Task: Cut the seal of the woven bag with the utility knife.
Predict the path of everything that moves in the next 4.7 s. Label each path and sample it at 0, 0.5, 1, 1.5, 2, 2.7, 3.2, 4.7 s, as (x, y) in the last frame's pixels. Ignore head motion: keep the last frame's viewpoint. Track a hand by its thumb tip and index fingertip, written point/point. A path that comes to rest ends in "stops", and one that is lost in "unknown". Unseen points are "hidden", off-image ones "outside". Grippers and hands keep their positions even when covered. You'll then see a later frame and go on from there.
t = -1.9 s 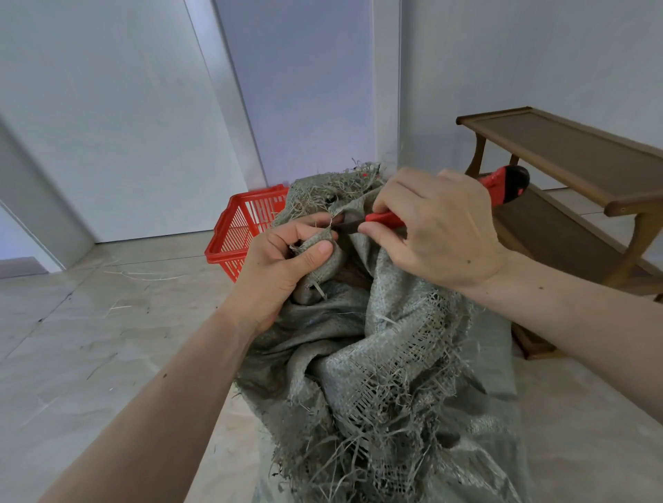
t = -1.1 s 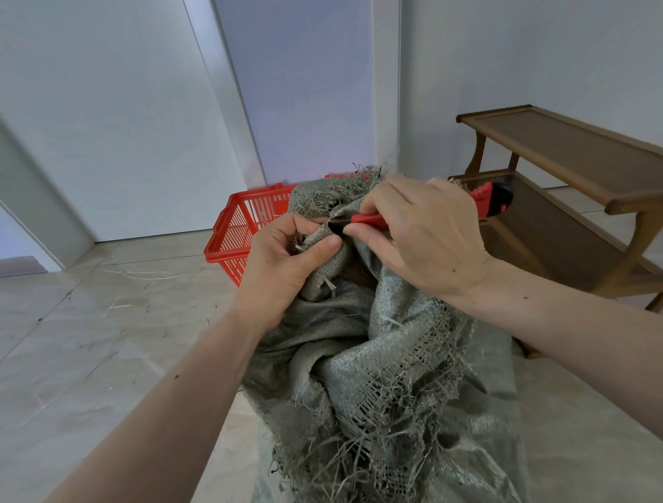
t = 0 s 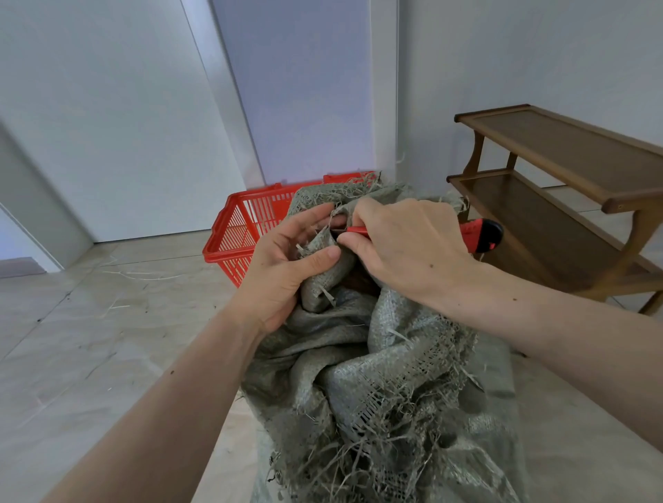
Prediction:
grey-green woven bag: (373, 353) (376, 353) (373, 356) (374, 364) (399, 385) (386, 366) (384, 357) (384, 356)
red and black utility knife: (420, 234) (417, 235) (413, 243) (412, 252) (427, 253) (447, 254) (433, 192) (448, 184)
left hand: (339, 256)/(331, 210) (340, 249)/(339, 228) (326, 240)/(326, 240) (331, 247)/(338, 243) (363, 290)/(365, 298) (333, 250)/(310, 245) (308, 242)/(306, 251) (293, 214)/(311, 232)
right hand: (333, 228)/(353, 214) (327, 223)/(351, 214) (333, 222)/(348, 224) (334, 222)/(350, 231) (338, 155)/(362, 198) (375, 219)/(408, 231) (375, 196)/(392, 164) (417, 170)/(446, 202)

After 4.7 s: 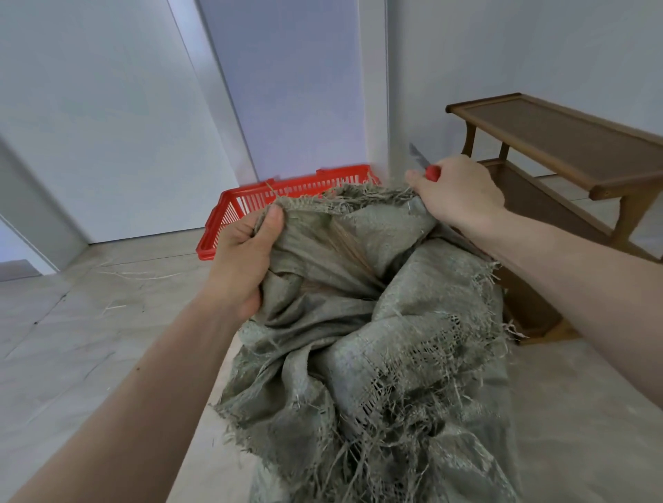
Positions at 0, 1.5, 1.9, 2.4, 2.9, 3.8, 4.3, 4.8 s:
grey-green woven bag: (375, 347) (381, 351) (381, 359) (379, 350) (348, 360) (374, 305) (365, 286) (354, 280)
red and black utility knife: (435, 175) (435, 198) (415, 239) (429, 226) (353, 237) (372, 111) (366, 140) (366, 105)
left hand: (281, 210)/(300, 227) (299, 273)/(302, 282) (356, 213)/(344, 184) (305, 200)/(308, 197) (267, 174)/(311, 179) (333, 206)/(293, 179) (221, 99)/(308, 180) (311, 172)/(297, 173)
right hand: (405, 162)/(434, 194) (385, 212)/(416, 208) (333, 173)/(349, 213) (359, 235)/(402, 222) (265, 263)/(318, 192) (291, 94)/(329, 131) (301, 184)/(337, 168) (291, 144)/(294, 78)

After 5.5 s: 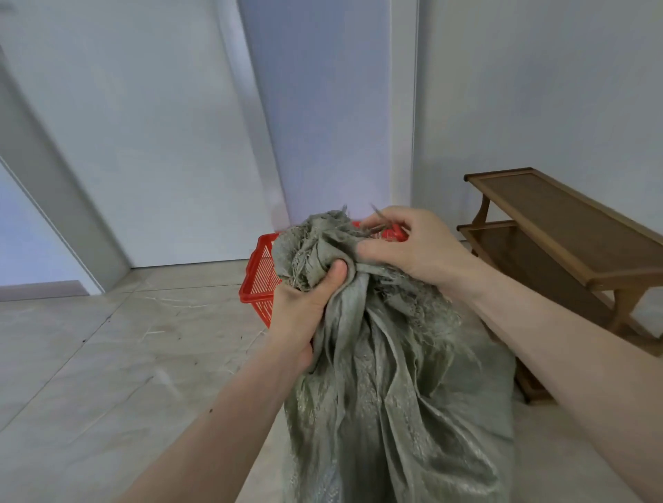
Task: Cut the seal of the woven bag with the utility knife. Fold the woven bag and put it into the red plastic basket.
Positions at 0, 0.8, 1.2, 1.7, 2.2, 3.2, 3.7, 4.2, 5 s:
grey-green woven bag: (383, 363) (387, 351) (389, 328) (369, 289) (382, 166) (281, 149) (317, 186) (312, 220) (299, 199)
red and black utility knife: (395, 234) (393, 236) (391, 222) (393, 220) (435, 125) (330, 121) (404, 123) (366, 123) (354, 191)
left hand: (349, 267)/(341, 259) (362, 270)/(329, 246) (365, 251)/(353, 245) (355, 198)/(357, 231) (366, 65)/(344, 145) (292, 118)/(291, 129) (307, 143)/(313, 170) (307, 176)/(310, 194) (315, 152)/(306, 183)
right hand: (347, 250)/(354, 229) (350, 250)/(354, 237) (346, 222)/(360, 217) (346, 235)/(368, 203) (372, 123)/(382, 123) (282, 76)/(297, 115) (373, 120)/(391, 130) (337, 118)/(355, 137) (339, 179)/(348, 174)

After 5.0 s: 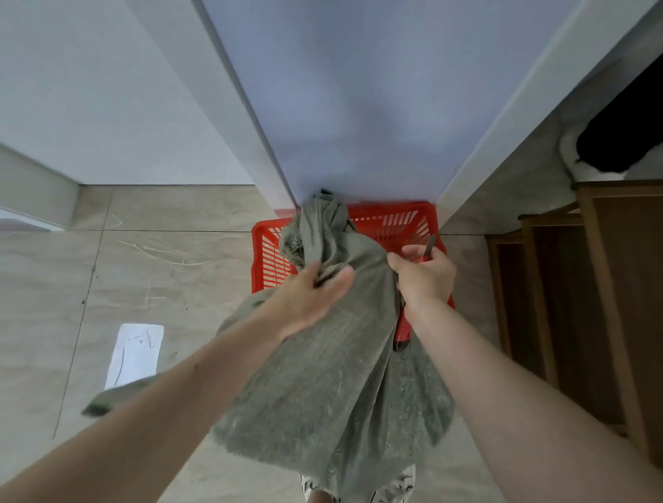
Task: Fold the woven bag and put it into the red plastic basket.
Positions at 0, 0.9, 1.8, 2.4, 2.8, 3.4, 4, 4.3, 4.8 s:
grey-green woven bag: (331, 358) (337, 334) (338, 298) (339, 289) (335, 307) (344, 287) (346, 291) (349, 301) (342, 339)
red and black utility knife: (409, 311) (395, 341) (410, 296) (392, 373) (436, 383) (409, 247) (450, 307) (456, 332) (416, 330)
left hand: (357, 271)/(333, 265) (324, 250)/(306, 276) (317, 313)/(308, 307) (336, 278)/(319, 287) (336, 283)/(330, 306) (313, 281)/(308, 259) (303, 254)/(287, 262) (301, 273)/(312, 246) (315, 272)/(346, 264)
right hand: (385, 255)/(401, 253) (357, 325)/(370, 332) (370, 279)/(390, 293) (345, 357)/(375, 349) (403, 352)/(413, 376) (387, 234)/(392, 252) (390, 311)/(425, 275) (419, 323)/(443, 340) (324, 354)/(348, 225)

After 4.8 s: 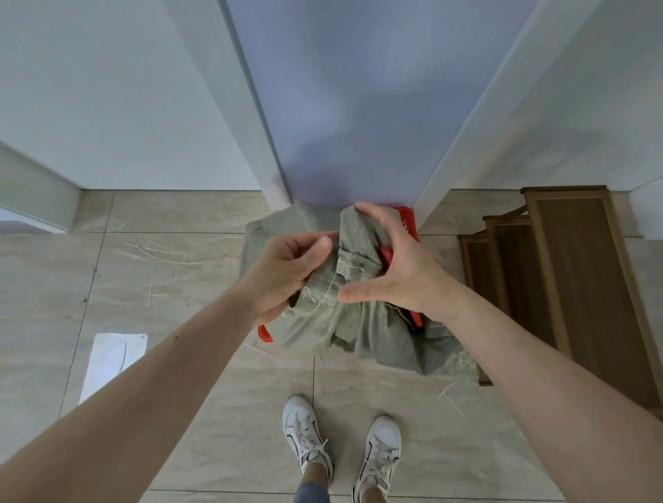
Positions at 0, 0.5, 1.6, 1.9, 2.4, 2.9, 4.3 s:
grey-green woven bag: (347, 290) (342, 286) (356, 240) (353, 226) (341, 245) (326, 257) (366, 292)
red and black utility knife: (399, 280) (408, 274) (428, 238) (389, 207) (389, 234) (389, 253) (431, 300)
left hand: (328, 243)/(349, 239) (312, 271)/(294, 271) (292, 139)/(319, 165) (391, 246)/(333, 168) (327, 221)/(329, 223) (273, 212)/(313, 226) (345, 277)/(340, 268)
right hand: (337, 296)/(350, 210) (346, 236)/(354, 238) (345, 101)/(355, 137) (341, 98)/(351, 149) (336, 287)/(347, 175) (326, 240)/(345, 208) (383, 251)/(402, 267)

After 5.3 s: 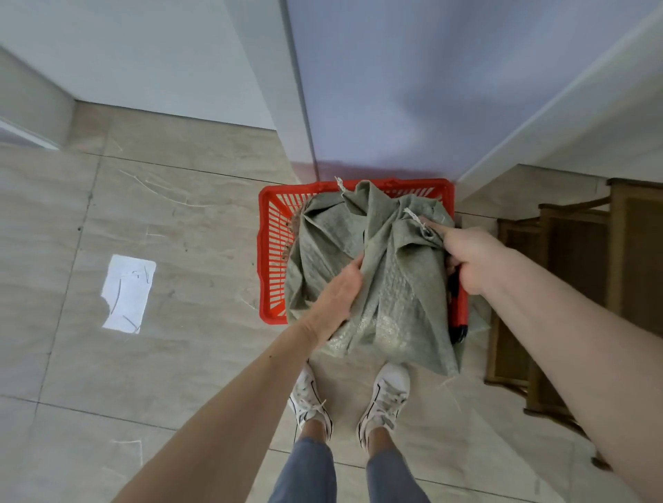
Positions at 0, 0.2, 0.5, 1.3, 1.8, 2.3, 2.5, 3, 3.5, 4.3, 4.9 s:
grey-green woven bag: (373, 278) (373, 258) (371, 257) (379, 232) (411, 191) (383, 236) (405, 197) (511, 207) hidden hidden hidden
red and black utility knife: (458, 296) (456, 287) (460, 301) (469, 179) (625, 136) (494, 178) (637, 13) hidden hidden hidden hidden
left hand: (373, 261)/(371, 254) (415, 328)/(354, 227) (413, 296)/(387, 247) (418, 208)/(386, 201) (382, 232)/(376, 178) (379, 161)/(361, 191) (391, 38)/(368, 117) unknown
right hand: (409, 211)/(424, 234) (401, 200)/(420, 225) (390, 196)/(413, 232) (389, 257)/(381, 176) (464, 83)/(430, 111) (418, 281)/(409, 133) (484, 191)/outside unknown

